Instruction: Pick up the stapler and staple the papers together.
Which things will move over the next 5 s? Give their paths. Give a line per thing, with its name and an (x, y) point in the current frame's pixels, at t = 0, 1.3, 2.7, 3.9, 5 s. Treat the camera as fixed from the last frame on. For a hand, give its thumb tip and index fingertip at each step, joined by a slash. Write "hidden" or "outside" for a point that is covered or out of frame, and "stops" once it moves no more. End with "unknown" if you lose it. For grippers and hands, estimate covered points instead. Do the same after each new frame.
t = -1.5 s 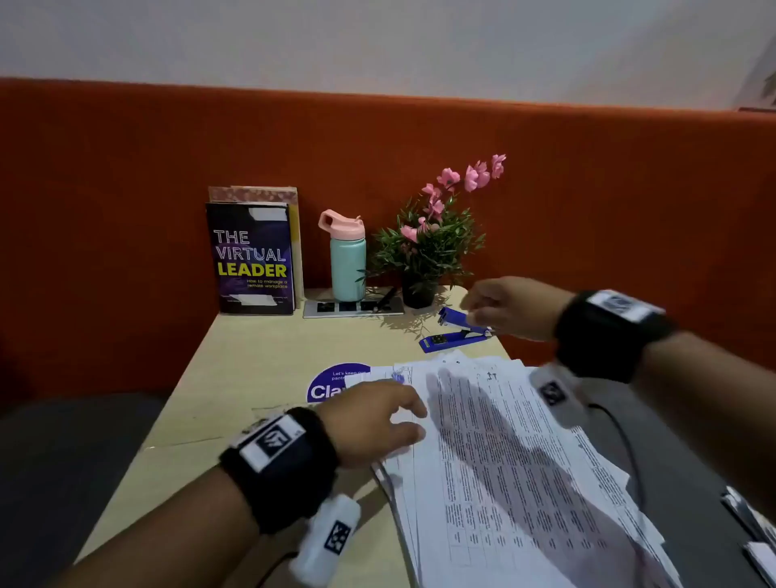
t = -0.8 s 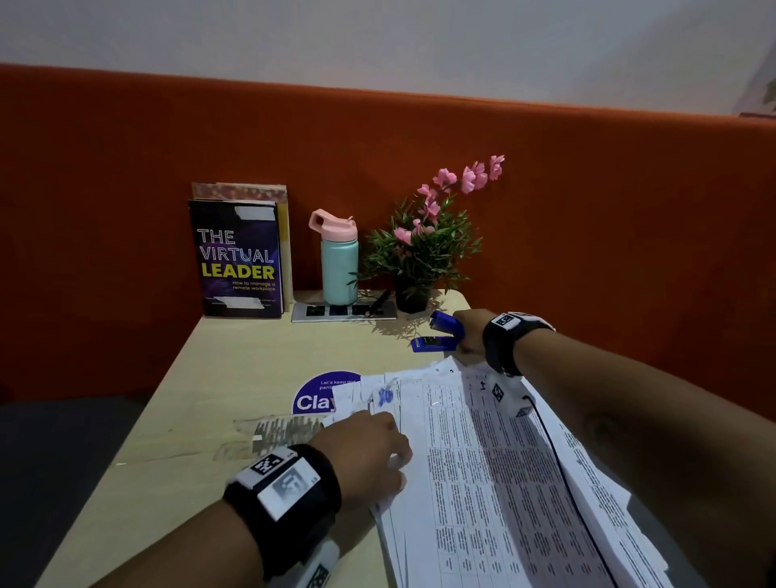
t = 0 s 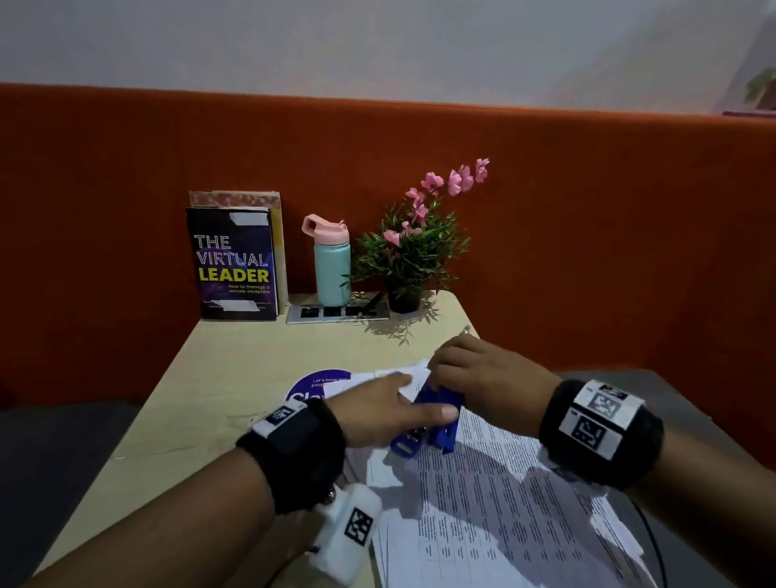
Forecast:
blue stapler: (430, 424) (494, 428) (424, 429) (441, 427) (429, 396)
set of printed sheets marked IT: (485, 491) (459, 492) (463, 490) (466, 493) (459, 484)
left hand: (465, 404)/(427, 384) (430, 384)/(423, 369) (404, 377)/(401, 387) stops
right hand: (449, 391)/(436, 390) (467, 395)/(455, 354) (418, 422)/(399, 395) (437, 421)/(415, 391) (443, 413)/(400, 378)

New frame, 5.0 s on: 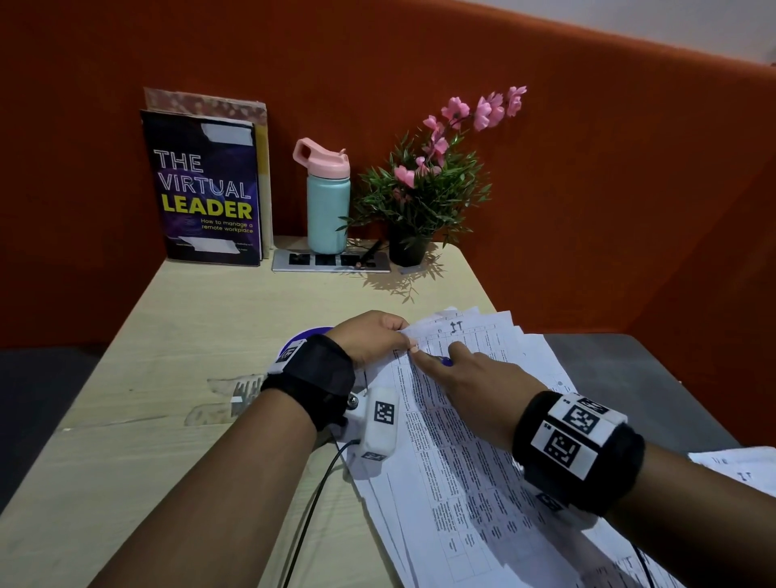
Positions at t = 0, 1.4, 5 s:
blue stapler: (446, 361) (431, 374) hidden
set of printed sheets marked IT: (473, 455) (475, 456) (448, 439)
right hand: (462, 381)/(414, 340) (439, 378)/(414, 324) unknown

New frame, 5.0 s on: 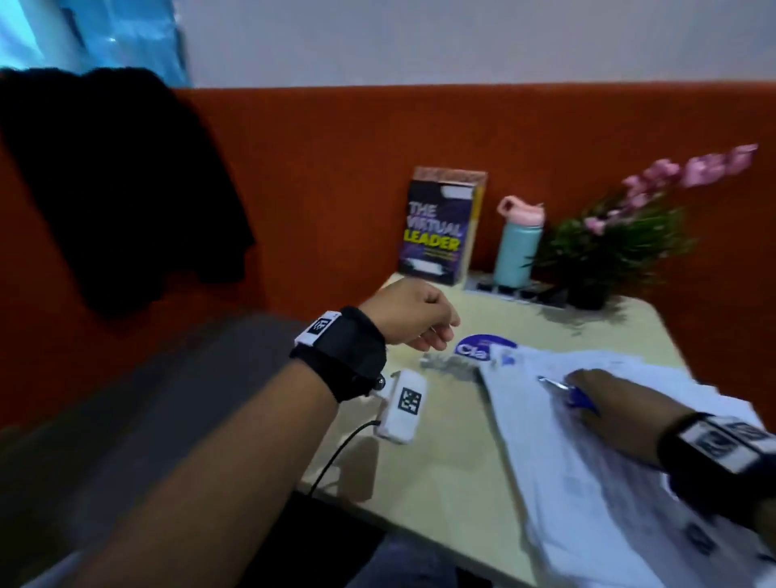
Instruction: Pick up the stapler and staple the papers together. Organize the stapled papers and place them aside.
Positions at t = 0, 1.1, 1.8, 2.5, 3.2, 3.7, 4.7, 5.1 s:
blue stapler: hidden (590, 289) (630, 278) (594, 267) (683, 425) (707, 433) stops
set of printed sheets marked IT: (600, 473) (620, 454) (608, 429) (607, 437) (550, 379) (528, 334) (512, 293) (553, 304)

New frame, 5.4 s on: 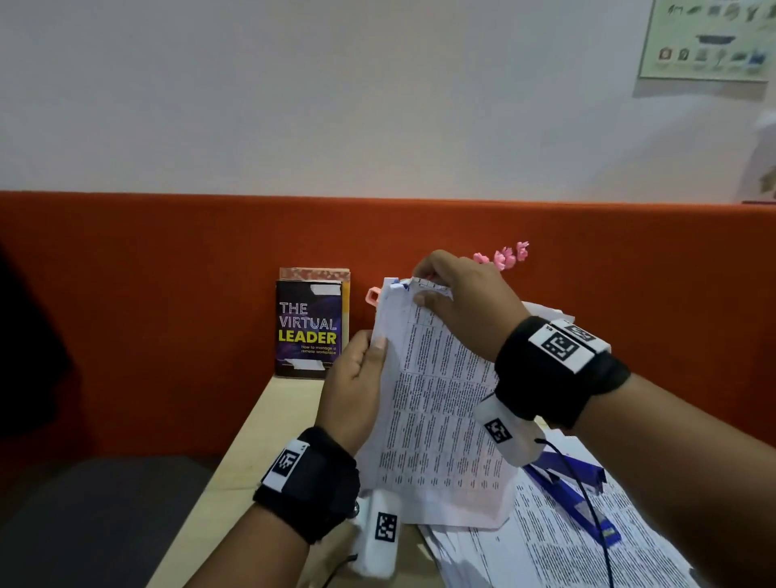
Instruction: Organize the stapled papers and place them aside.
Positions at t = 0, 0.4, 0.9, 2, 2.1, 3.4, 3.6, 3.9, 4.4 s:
set of printed sheets marked IT: (439, 402) (448, 412) (451, 420) (456, 428) (461, 431) (448, 389) (448, 391) (450, 394) (456, 398)
left hand: (383, 334)/(397, 344) (394, 335)/(402, 355) (385, 342)/(393, 361) (403, 337)/(400, 364) (402, 341)/(396, 368) (385, 334)/(391, 347) (387, 334)/(397, 352) (393, 343)/(399, 358) (385, 358)/(389, 371)
right hand: (414, 292)/(414, 279) (405, 295)/(401, 276) (408, 310)/(412, 308) (398, 293)/(392, 289) (392, 298)/(383, 286) (447, 294)/(442, 250) (430, 293)/(426, 281) (439, 288)/(438, 301) (435, 287)/(427, 298)

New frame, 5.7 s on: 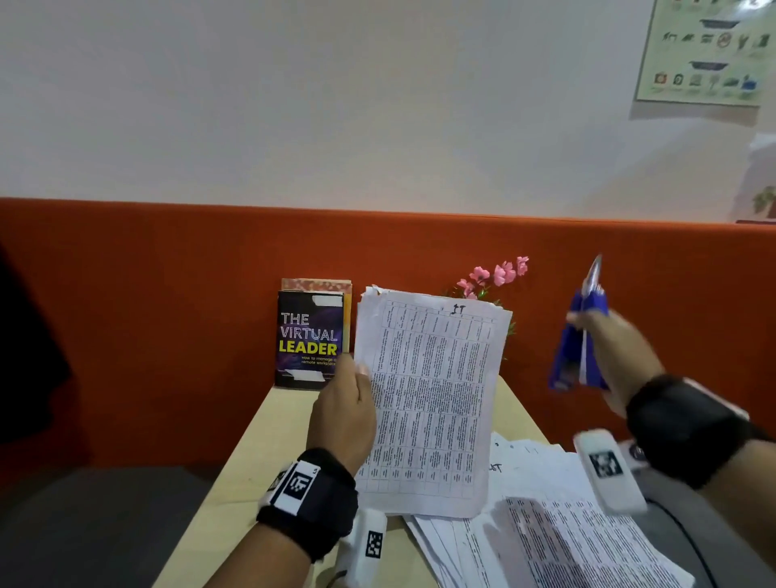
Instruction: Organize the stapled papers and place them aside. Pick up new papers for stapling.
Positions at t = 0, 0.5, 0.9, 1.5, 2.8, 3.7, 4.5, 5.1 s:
blue stapler: (581, 339) (472, 274) (460, 273) (496, 324) (536, 482) (524, 515) (558, 532) (569, 562)
set of printed sheets marked IT: (427, 402) (450, 419) (456, 418) (379, 411) (313, 441) stops
loose pile of printed papers: (540, 527) (540, 527) (540, 527) (540, 527) (594, 581) outside outside outside
left hand: (364, 365)/(364, 380) (413, 378)/(408, 380) (422, 382)/(418, 378) (309, 374)/(310, 370) (495, 480)/(476, 457) (440, 457)/(432, 457) (468, 467)/(467, 464) (470, 460)/(467, 462)
right hand: (563, 317)/(564, 317) (456, 243)/(457, 250) (458, 216)/(463, 259) (516, 264)/(507, 291) (510, 447)/(520, 464) (488, 471)/(496, 455) (516, 497)/(496, 485) (505, 491)/(483, 477)

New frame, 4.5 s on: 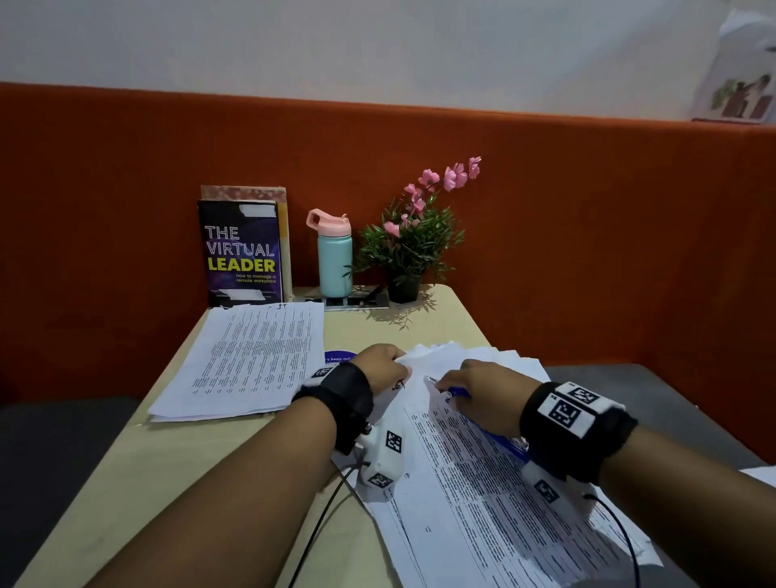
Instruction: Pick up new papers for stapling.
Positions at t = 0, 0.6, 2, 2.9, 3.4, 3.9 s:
blue stapler: (483, 418) (495, 443) (491, 441) hidden hidden (465, 443)
loose pile of printed papers: (485, 473) (481, 472) (466, 475) (456, 483) (457, 473) (455, 472)
left hand: (409, 370)/(409, 368) (411, 363)/(409, 366) (382, 397)/(385, 384) (377, 384)/(380, 387) (375, 380)/(378, 378) (383, 354)/(380, 376)
right hand: (451, 393)/(435, 384) (442, 388)/(422, 377) (441, 383)/(418, 366) (416, 409)/(380, 391) unknown

